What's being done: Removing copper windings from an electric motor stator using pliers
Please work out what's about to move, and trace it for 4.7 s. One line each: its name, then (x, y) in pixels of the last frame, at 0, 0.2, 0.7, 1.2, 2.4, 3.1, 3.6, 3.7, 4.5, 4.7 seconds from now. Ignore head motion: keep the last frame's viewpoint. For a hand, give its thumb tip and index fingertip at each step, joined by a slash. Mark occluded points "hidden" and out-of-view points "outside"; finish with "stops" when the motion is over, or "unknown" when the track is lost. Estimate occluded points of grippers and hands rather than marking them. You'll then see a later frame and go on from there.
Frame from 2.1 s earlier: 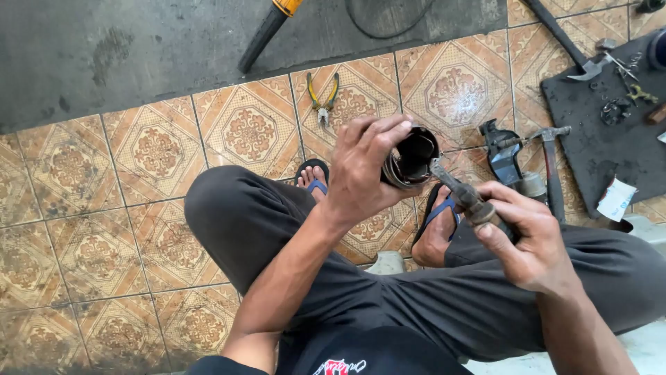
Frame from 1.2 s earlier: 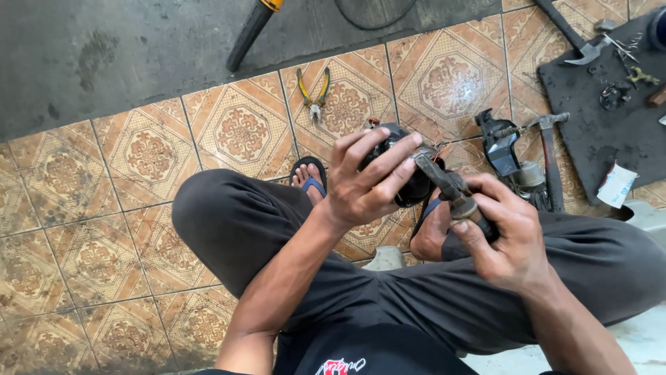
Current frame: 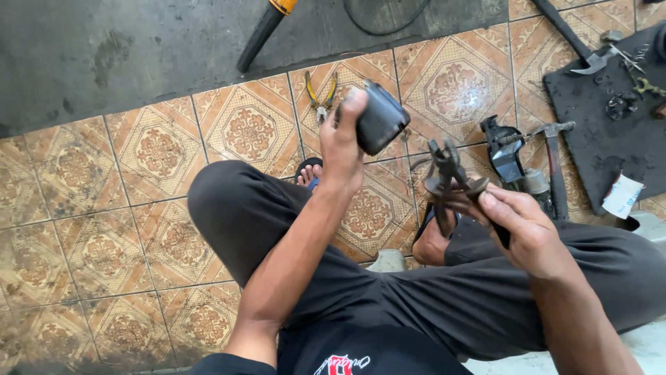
black cylindrical motor stator: (378, 118) (372, 111) (387, 119) (389, 124) (374, 118) (382, 121) (402, 133) (405, 136) (382, 140) (391, 146)
large dark-handled pliers: (455, 185) (437, 185) (422, 180) (415, 189) (415, 188) (416, 188) (415, 189) (417, 191) (463, 176) (457, 182)
left hand: (360, 102)/(365, 98) (340, 89)/(368, 92) (357, 78)/(391, 97) (358, 93)/(408, 95) (346, 81)/(370, 91) (355, 90)/(369, 100) (387, 101)/(385, 109) (390, 105)/(384, 110) (409, 161)/(363, 89) (414, 169)/(375, 95)
right hand: (485, 204)/(462, 189) (462, 220)/(462, 194) (453, 168)/(445, 191) (452, 188)/(442, 195) (442, 229)/(441, 198) (419, 239)/(419, 199) (422, 178)/(405, 191) (427, 178)/(400, 182) (461, 209)/(463, 200) (450, 210)/(465, 208)

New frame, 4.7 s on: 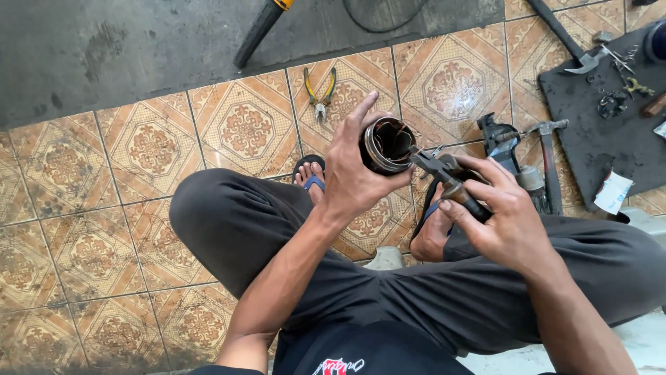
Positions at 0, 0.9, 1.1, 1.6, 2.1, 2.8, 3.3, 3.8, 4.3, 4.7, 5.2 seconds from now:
black cylindrical motor stator: (387, 145) (402, 156) (393, 148) (369, 141) (358, 134) (366, 132) (376, 134) (376, 136) (379, 141) stops
large dark-handled pliers: (454, 181) (618, 144) (584, 134) (534, 148) (424, 195) (402, 192) (403, 184) (400, 175) stops
copper wire strands: hidden (572, 94) (549, 96) (412, 63) (311, 39) (320, 45) (293, 56) hidden hidden hidden (307, 59)
left hand: (410, 168)/(371, 93) (408, 181)/(410, 122) (407, 171)/(399, 120) (386, 137)/(371, 113) (335, 98)/(347, 112) (345, 98)/(352, 113) (359, 102)/(362, 115) (372, 107)/(366, 115) (370, 105)/(366, 114) (372, 106)/(367, 115) (375, 101)/(370, 117)
right hand: (446, 210)/(462, 207) (644, 162)/(608, 195) (608, 147)/(584, 178) (557, 171)/(544, 203) (450, 230)/(446, 210) (431, 200)/(398, 195) (429, 172)/(421, 194) (415, 150)/(408, 177) (412, 155)/(403, 178) (413, 158)/(402, 176) (409, 160)/(396, 186)

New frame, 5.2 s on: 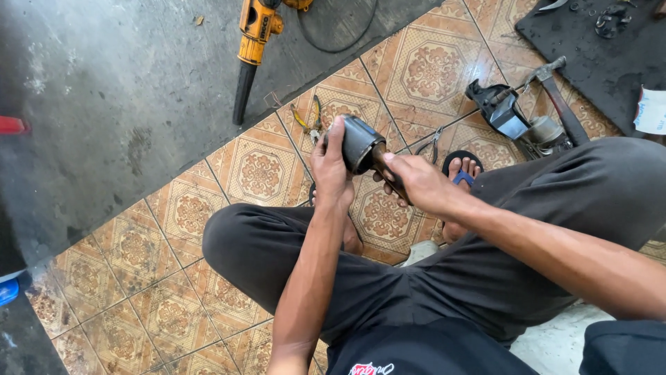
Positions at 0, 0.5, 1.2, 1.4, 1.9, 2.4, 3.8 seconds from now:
black cylindrical motor stator: (360, 144) (333, 140) (344, 142) (346, 144) (349, 140) (338, 143) (353, 148)
large dark-handled pliers: (385, 169) (371, 176) (387, 172) (387, 172) (372, 195) (391, 168) (397, 170)
left hand: (340, 115)/(344, 129) (298, 117)/(314, 130) (311, 123)/(323, 128) (315, 123)/(328, 132) (318, 128)/(337, 140) (301, 127)/(324, 141) (335, 128)/(341, 138)
right hand: (390, 154)/(387, 181) (378, 192)/(384, 197) (409, 165)/(395, 174) (407, 168)/(395, 170) (383, 197)/(382, 217) (401, 187)/(411, 199) (410, 171)/(415, 194)

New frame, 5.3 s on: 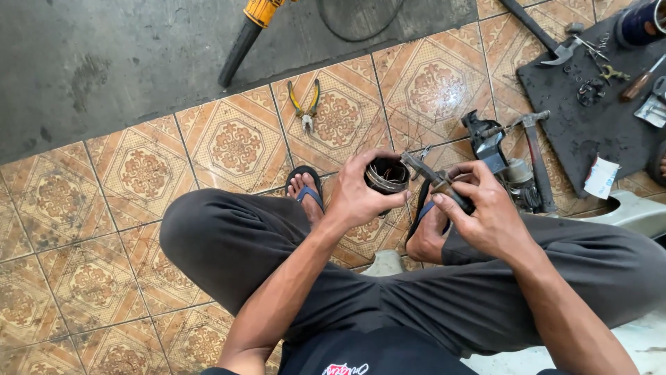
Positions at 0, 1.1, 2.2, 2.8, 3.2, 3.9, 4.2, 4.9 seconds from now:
black cylindrical motor stator: (387, 176) (389, 188) (395, 185) (421, 198) (404, 184) (400, 185) (402, 186) (393, 178)
large dark-handled pliers: (438, 181) (441, 187) (463, 178) (613, 143) (530, 139) (433, 181) (440, 190) (468, 188)
copper wire strands: hidden hidden hidden (568, 108) hidden hidden hidden (453, 141)
left hand: (409, 197)/(397, 157) (412, 202)/(402, 176) (408, 205)/(407, 173) (426, 233)/(434, 168) (420, 212)/(415, 162) (419, 214)/(402, 163) (415, 212)/(407, 158) (405, 199)/(400, 150)
right hand: (436, 200)/(447, 204) (437, 208)/(454, 209) (470, 193)/(459, 194) (659, 158)/(609, 150) (557, 147)/(527, 144) (437, 197)/(447, 206) (455, 195)/(458, 214) (490, 190)/(469, 195)

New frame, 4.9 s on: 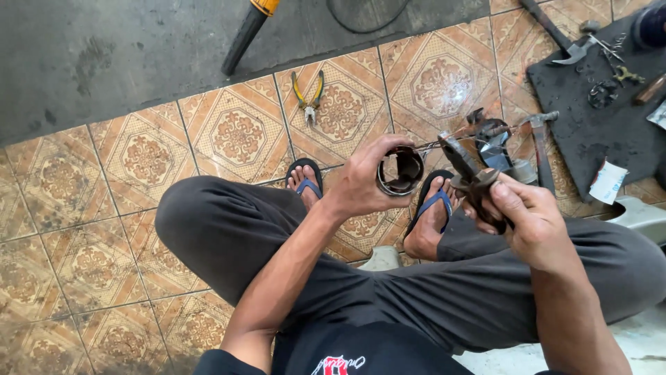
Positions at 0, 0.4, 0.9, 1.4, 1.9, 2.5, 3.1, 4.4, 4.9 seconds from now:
black cylindrical motor stator: (400, 171) (396, 160) (383, 157) (378, 159) (377, 163) (379, 161) (380, 161) (373, 153) (356, 137)
large dark-handled pliers: (476, 183) (468, 187) (460, 193) (453, 202) (444, 217) (435, 216) (440, 220) (419, 214) (410, 199)
copper wire strands: (463, 135) (467, 132) (481, 137) (481, 145) (477, 168) (490, 157) (501, 150) (503, 162) (283, 40)
left hand: (411, 193)/(409, 142) (410, 180)/(400, 138) (406, 170)/(397, 142) (405, 171)/(391, 147) (403, 175)/(390, 156) (407, 176)/(390, 161) (410, 177)/(392, 162) (401, 161)/(383, 160) (333, 105)/(340, 118)
right hand: (498, 187)/(477, 191) (490, 189)/(466, 190) (472, 212)/(458, 211) (465, 227)/(451, 224) (455, 242)/(448, 234) (440, 229)/(450, 237) (448, 239)/(451, 241) (425, 232)/(422, 228) (435, 209)/(423, 210)

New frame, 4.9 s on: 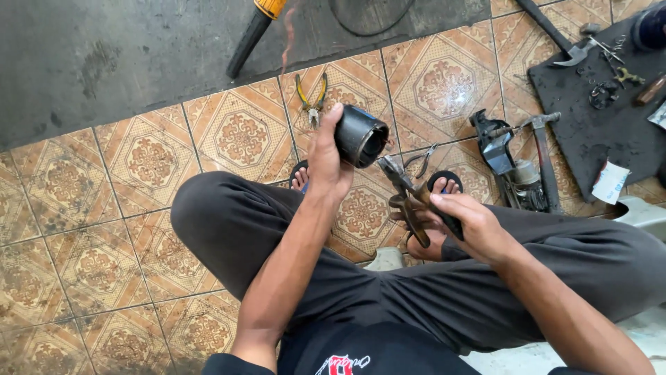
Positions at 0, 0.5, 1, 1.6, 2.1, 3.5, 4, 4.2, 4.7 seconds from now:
black cylindrical motor stator: (360, 136) (378, 146) (379, 148) (383, 150) (382, 149) (370, 132) (372, 139) (376, 139) (382, 146)
large dark-handled pliers: (414, 198) (412, 187) (413, 187) (413, 197) (411, 189) (398, 194) (407, 188) (411, 187) (413, 189)
copper wire strands: (288, 42) (362, 32) (384, 27) (423, 25) (419, 31) (379, 48) (376, 47) stops
left hand: (338, 105)/(345, 118) (359, 113)/(366, 127) (361, 116)/(370, 127) (367, 118)/(374, 132) (367, 115)/(373, 129) (341, 98)/(347, 110) (345, 108)/(357, 117) (351, 107)/(365, 108) (362, 112)/(373, 115)
right hand: (440, 208)/(428, 209) (436, 181)/(424, 188) (429, 180)/(406, 194) (425, 179)/(419, 202) (412, 182)/(415, 208) (400, 203)/(400, 226) (428, 174)/(425, 206) (434, 172)/(428, 205) (437, 166)/(437, 203)

